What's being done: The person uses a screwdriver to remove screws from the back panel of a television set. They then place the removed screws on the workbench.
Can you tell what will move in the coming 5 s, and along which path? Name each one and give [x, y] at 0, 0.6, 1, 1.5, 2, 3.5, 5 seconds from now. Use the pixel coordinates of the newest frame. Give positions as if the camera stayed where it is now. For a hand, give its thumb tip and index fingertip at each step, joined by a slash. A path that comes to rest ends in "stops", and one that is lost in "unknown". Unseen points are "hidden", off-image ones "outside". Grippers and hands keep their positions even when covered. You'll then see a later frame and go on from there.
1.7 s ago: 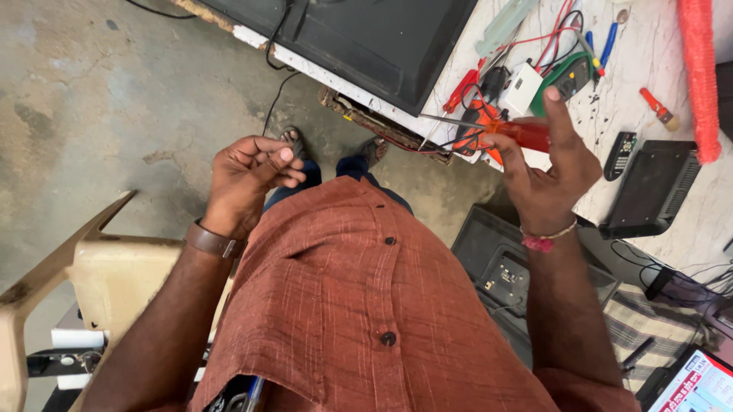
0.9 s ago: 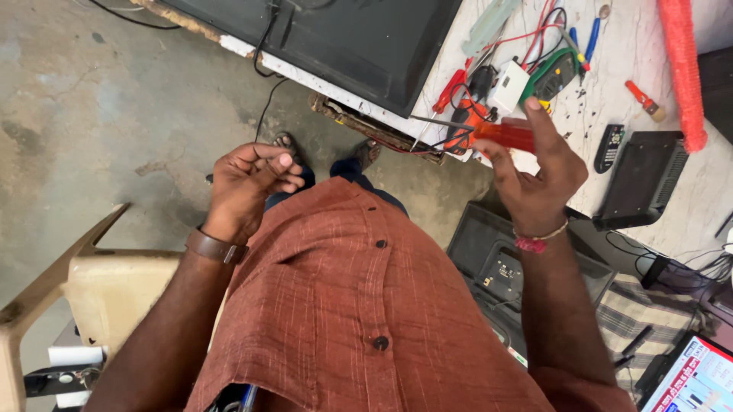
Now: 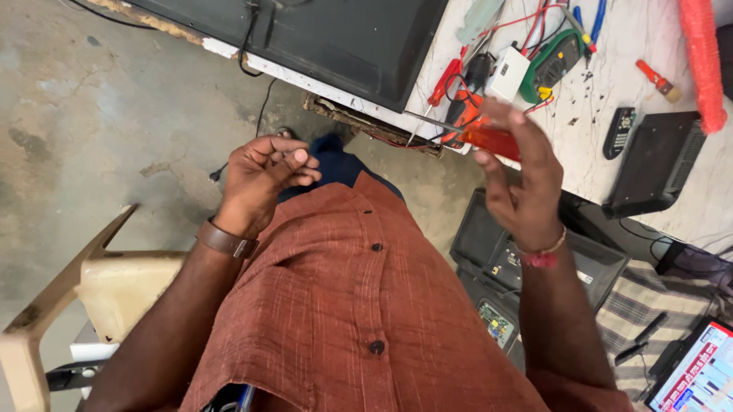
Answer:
long screwdriver with red-orange handle: [474, 135] [448, 169] [440, 190] [604, 201] [596, 206] [537, 166] [530, 118]
left hand: [300, 152]/[303, 144] [304, 143]/[309, 136] [316, 130]/[319, 129] [338, 84]/[353, 90] [363, 75]/[377, 78] [422, 85]/[431, 93] [417, 76]/[429, 82]
right hand: [481, 147]/[510, 112] [437, 195]/[461, 172] [454, 217]/[456, 196] [643, 218]/[677, 210] [627, 224]/[669, 224] [558, 177]/[636, 194] [529, 142]/[579, 99]

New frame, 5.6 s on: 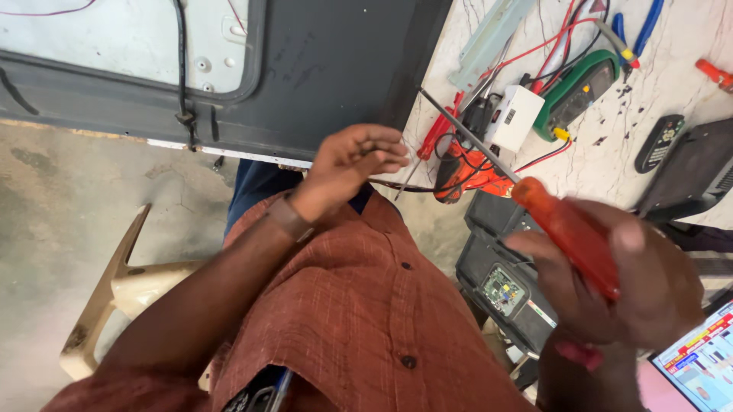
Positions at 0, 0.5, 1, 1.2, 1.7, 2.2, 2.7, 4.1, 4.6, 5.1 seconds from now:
long screwdriver with red-orange handle: [529, 193] [597, 217] [618, 219] [616, 219] [625, 213] [650, 190] [643, 192] [612, 171] [608, 186] [605, 185]
left hand: [386, 151]/[399, 134] [356, 173]/[366, 170] [348, 179]/[357, 177] [347, 186]/[359, 170] [353, 195]/[357, 177] [357, 199]/[359, 189] [360, 201]/[362, 196] [367, 202]/[374, 186] stops
right hand: [533, 229]/[631, 188] [590, 233]/[713, 211] [601, 231]/[697, 208] [591, 227]/[699, 203] [611, 215]/[705, 185] [614, 199]/outside [599, 193]/outside [577, 174]/[675, 138] [592, 182]/[669, 158] [579, 182]/[659, 159]

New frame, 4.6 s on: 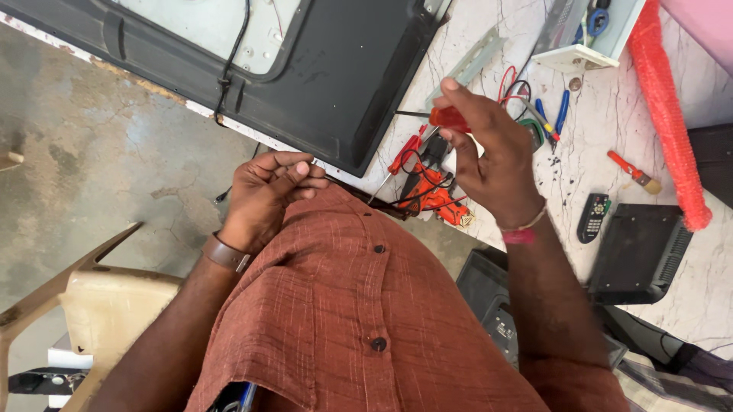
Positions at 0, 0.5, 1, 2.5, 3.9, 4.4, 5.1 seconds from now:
long screwdriver with red-orange handle: [440, 117] [438, 116] [439, 115] [364, 157] [194, 151] [217, 157] [124, 136]
left hand: [301, 166]/[309, 157] [302, 167]/[310, 159] [299, 167]/[306, 161] [179, 137]/[195, 137] [203, 127]/[217, 122] [201, 126]/[216, 122] [192, 129]/[208, 125]
right hand: [440, 127]/[455, 80] [433, 128]/[450, 81] [436, 123]/[463, 74] [384, 164]/[454, 134] [220, 170]/[164, 134] [237, 180]/[206, 133] [132, 170]/[102, 98]

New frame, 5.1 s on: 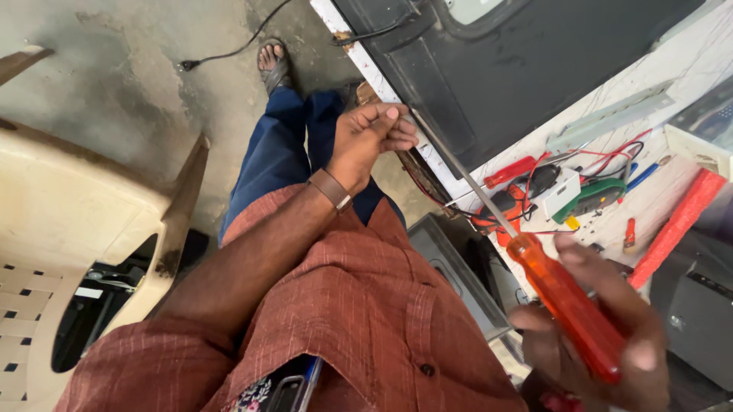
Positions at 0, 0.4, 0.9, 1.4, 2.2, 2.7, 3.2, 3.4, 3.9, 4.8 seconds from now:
long screwdriver with red-orange handle: [522, 247] [512, 242] [503, 248] [509, 241] [514, 235] [506, 240] [500, 236] [506, 231] [511, 231] [508, 237]
right hand: [551, 309]/[600, 269] [555, 319]/[608, 273] [501, 290]/[565, 308] [518, 283]/[564, 295] [517, 284]/[619, 305] [511, 273]/[598, 302] [503, 264]/[604, 287] [502, 262]/[608, 289] [507, 256]/[611, 283] [520, 259]/[598, 288]

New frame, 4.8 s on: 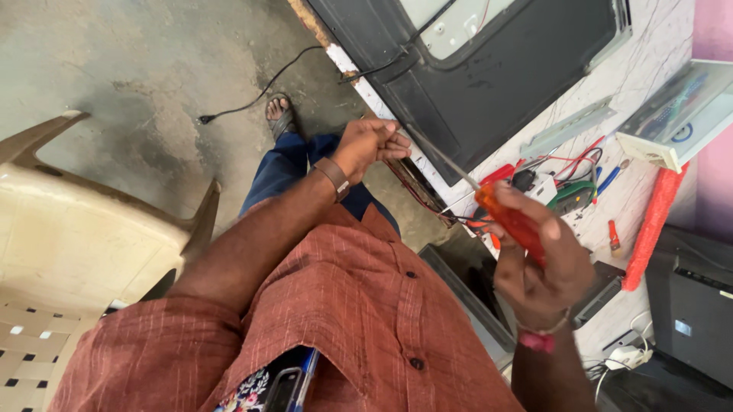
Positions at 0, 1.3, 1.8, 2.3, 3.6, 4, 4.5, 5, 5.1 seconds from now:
long screwdriver with red-orange handle: [487, 197] [528, 195] [530, 195] [529, 191] [533, 217] [503, 219] [488, 208] [495, 200] [504, 202]
left hand: [391, 124]/[401, 129] [354, 147]/[356, 146] [354, 141]/[360, 136] [353, 136]/[358, 135] [304, 107]/[319, 105] [295, 103]/[310, 101] [304, 97]/[319, 89] [318, 83]/[335, 90] [319, 78]/[336, 86]
right hand: [504, 224]/[560, 217] [509, 225]/[579, 211] [525, 218]/[582, 201] [519, 209]/[574, 194] [571, 240]/[640, 251] [542, 240]/[607, 256] [516, 228]/[565, 234] [520, 214]/[566, 215] [528, 220]/[577, 219]

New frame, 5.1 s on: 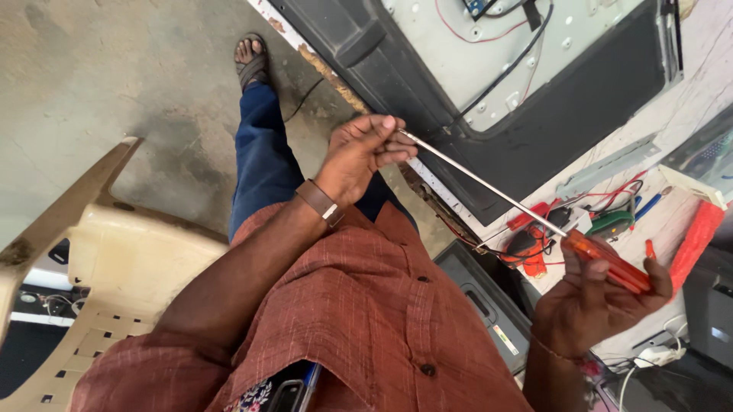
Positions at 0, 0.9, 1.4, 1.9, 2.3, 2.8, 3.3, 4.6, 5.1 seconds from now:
long screwdriver with red-orange handle: [574, 240] [610, 253] [606, 250] [598, 244] [587, 241] [580, 239] [578, 240] [511, 269] [485, 260]
left hand: [387, 120]/[402, 126] [415, 104]/[434, 116] [410, 102]/[430, 115] [391, 121]/[408, 122] [380, 126]/[390, 120] [373, 128]/[384, 124] [371, 128]/[383, 130] [362, 118]/[375, 125] [366, 120]/[382, 118]
right hand: [601, 262]/[653, 261] [644, 275]/[695, 281] [639, 272]/[689, 279] [630, 268]/[683, 268] [620, 264]/[672, 263] [614, 262]/[667, 260] [610, 264]/[667, 265] [564, 318]/[558, 280] [540, 329]/[520, 273]

